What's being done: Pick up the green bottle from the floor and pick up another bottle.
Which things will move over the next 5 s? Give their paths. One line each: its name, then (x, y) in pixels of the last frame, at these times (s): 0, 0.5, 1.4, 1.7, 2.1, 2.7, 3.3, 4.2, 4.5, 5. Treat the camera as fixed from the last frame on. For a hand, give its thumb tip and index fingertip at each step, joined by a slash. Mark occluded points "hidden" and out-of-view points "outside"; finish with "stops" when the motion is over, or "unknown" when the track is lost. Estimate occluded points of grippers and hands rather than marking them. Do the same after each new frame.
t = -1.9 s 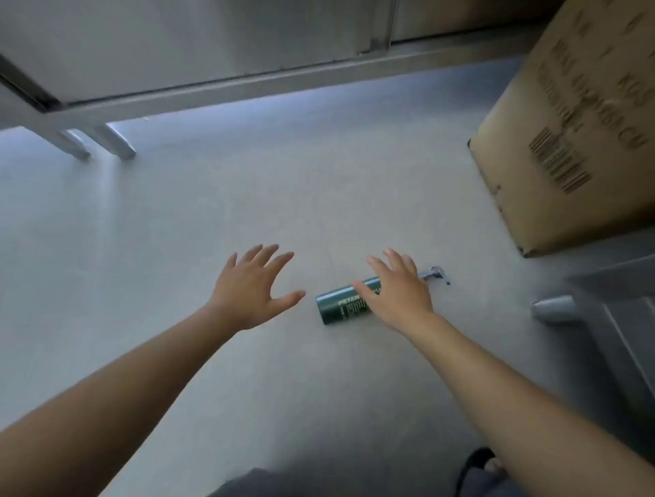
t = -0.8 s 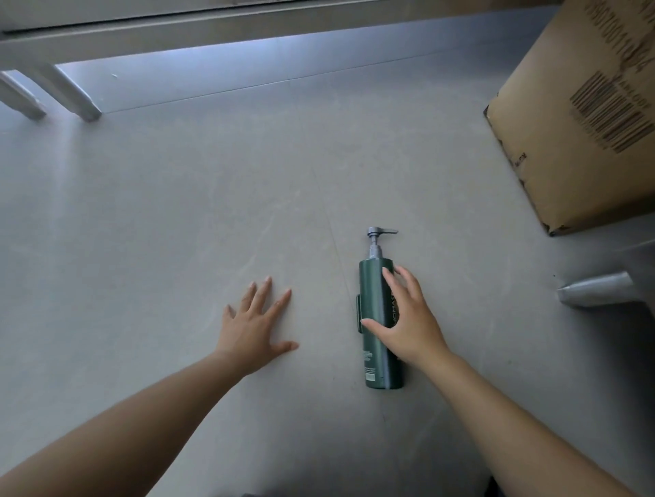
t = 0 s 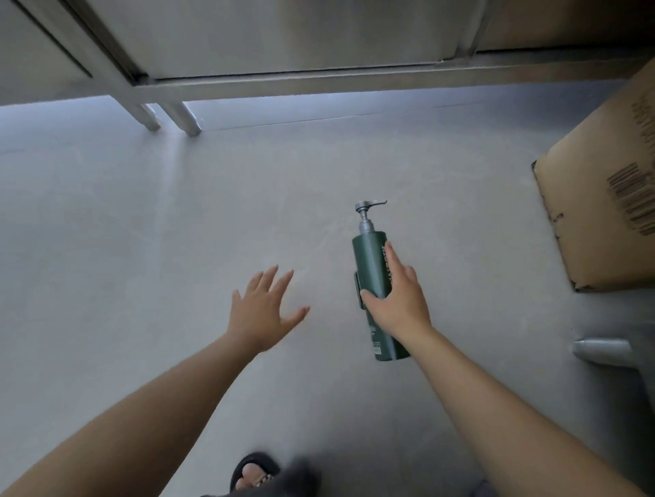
green pump bottle: (379, 291) hidden hidden hidden hidden hidden hidden outside outside outside

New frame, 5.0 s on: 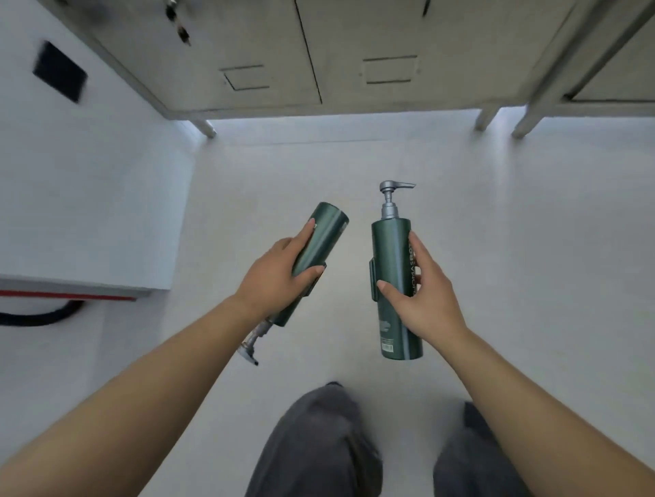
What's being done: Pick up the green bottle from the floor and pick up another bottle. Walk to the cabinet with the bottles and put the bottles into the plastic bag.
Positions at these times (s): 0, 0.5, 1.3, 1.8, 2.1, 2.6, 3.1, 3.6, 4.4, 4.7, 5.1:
green pump bottle: (395, 282) hidden hidden hidden hidden hidden hidden hidden outside outside outside
green pump bottle: (304, 267) hidden hidden hidden hidden hidden hidden hidden outside outside outside

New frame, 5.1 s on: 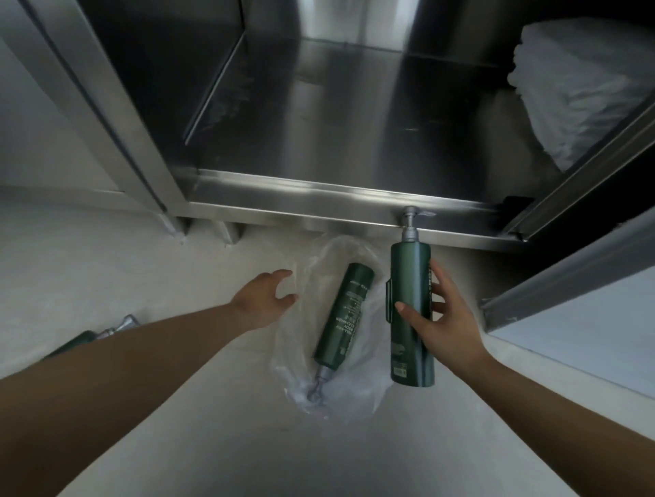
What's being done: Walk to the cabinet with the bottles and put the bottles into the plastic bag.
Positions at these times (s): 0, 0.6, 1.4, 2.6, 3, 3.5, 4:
green pump bottle: (411, 307) (401, 330) (356, 327) (278, 335) (259, 338) (254, 347) (254, 347)
green pump bottle: (64, 347) (64, 347) (64, 347) (64, 347) (64, 347) (64, 347) (48, 371)
clear plastic bag: (330, 333) (319, 323) (316, 373) (274, 370) (272, 365) (273, 365) (277, 360)
left hand: (296, 293)/(290, 268) (293, 301)/(294, 271) (251, 323)/(258, 314) (199, 329)/(208, 301) (197, 328)/(205, 315) (209, 327)/(212, 308) (86, 349)/(86, 319)
right hand: (398, 305)/(427, 254) (379, 320)/(417, 269) (347, 336)/(371, 280) (248, 336)/(294, 288) (238, 333)/(272, 287) (251, 329)/(266, 289) (164, 335)/(191, 296)

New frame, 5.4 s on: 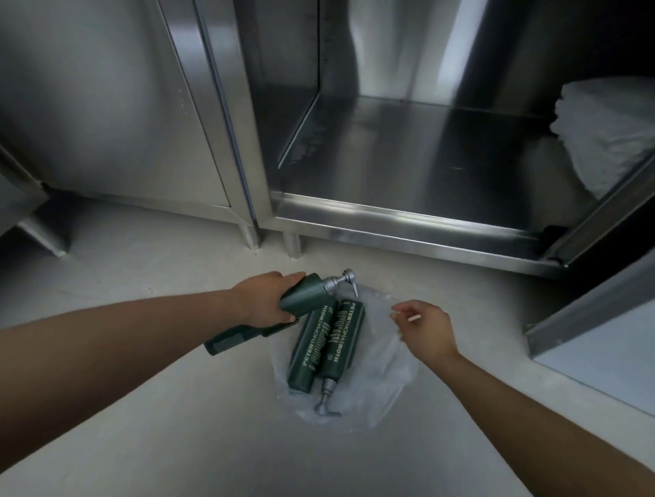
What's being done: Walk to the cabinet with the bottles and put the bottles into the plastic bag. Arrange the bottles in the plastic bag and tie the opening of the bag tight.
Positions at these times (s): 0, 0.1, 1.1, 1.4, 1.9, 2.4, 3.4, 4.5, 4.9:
green pump bottle: (271, 313) (286, 311) (352, 350) (380, 357) (392, 383) stops
clear plastic bag: (350, 359) (369, 358) (389, 364) (392, 364) (388, 361) (381, 360) (370, 356) (366, 377) (357, 381)
left hand: (298, 314)/(307, 267) (314, 315)/(327, 268) (385, 351)/(387, 314) (395, 340)/(388, 304) (371, 335)/(354, 297) (345, 318)/(345, 309) (320, 309)/(329, 293) (307, 328)/(311, 331) (300, 338)/(306, 341)
right hand: (393, 313)/(391, 313) (413, 308)/(412, 311) (433, 300)/(432, 304) (451, 310)/(447, 312) (435, 324)/(448, 318) (440, 342)/(440, 349) (404, 325)/(418, 314) (438, 339)/(433, 343) (401, 333)/(398, 335)

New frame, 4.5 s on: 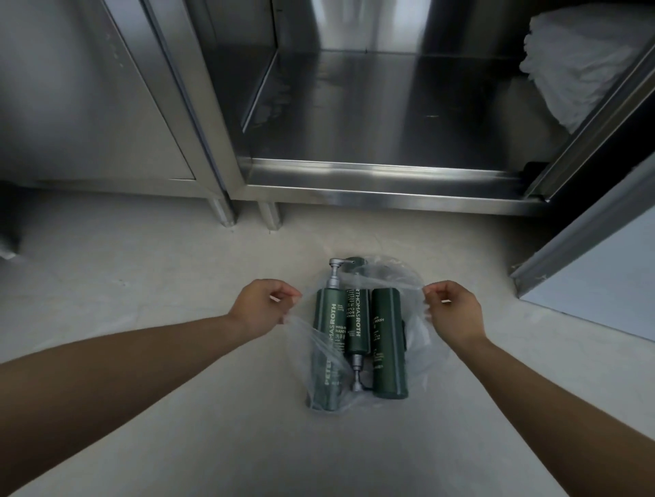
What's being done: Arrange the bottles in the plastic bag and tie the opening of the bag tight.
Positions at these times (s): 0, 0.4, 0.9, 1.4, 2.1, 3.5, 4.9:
green pump bottle: (329, 343) (329, 343) (329, 343) (325, 352) (336, 365) (339, 362) (365, 347)
clear plastic bag: (362, 336) (354, 342) (347, 336) (357, 338) (361, 346) (362, 335) (381, 337)
left hand: (295, 296)/(299, 298) (289, 308)/(296, 309) (309, 277)/(308, 272) (321, 276)/(325, 268) (330, 290)/(329, 275) (315, 254)/(317, 255) (389, 311)/(388, 297)
right hand: (429, 289)/(425, 293) (392, 288)/(389, 291) (359, 271)/(363, 266) (375, 278)/(377, 274) (358, 280)/(359, 280) (372, 281)/(370, 272) (457, 311)/(460, 318)

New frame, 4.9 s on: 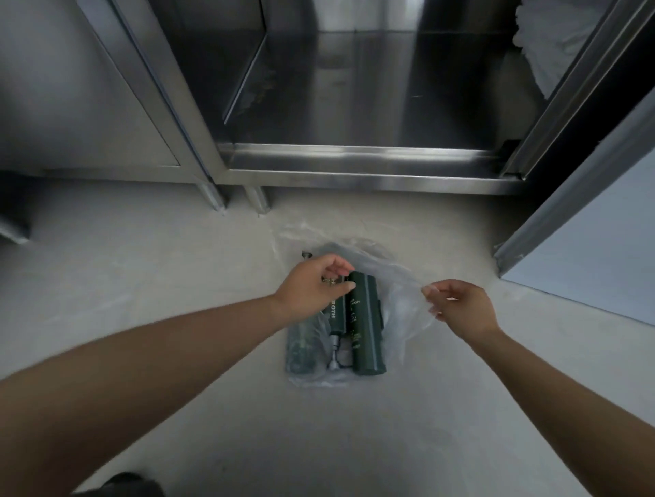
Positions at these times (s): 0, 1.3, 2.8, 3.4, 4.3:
green pump bottle: (337, 306) (337, 306) (338, 292) (340, 294) (339, 285)
green pump bottle: (365, 322) (367, 317) (379, 307) stops
left hand: (353, 287)/(353, 274) (391, 365)/(365, 314) (358, 332)/(360, 302) (348, 323)/(340, 291) (358, 313)/(334, 277)
right hand: (423, 288)/(425, 294) (406, 333)/(413, 334) (434, 311)/(437, 315) (440, 303)/(443, 303) (430, 328)/(433, 329)

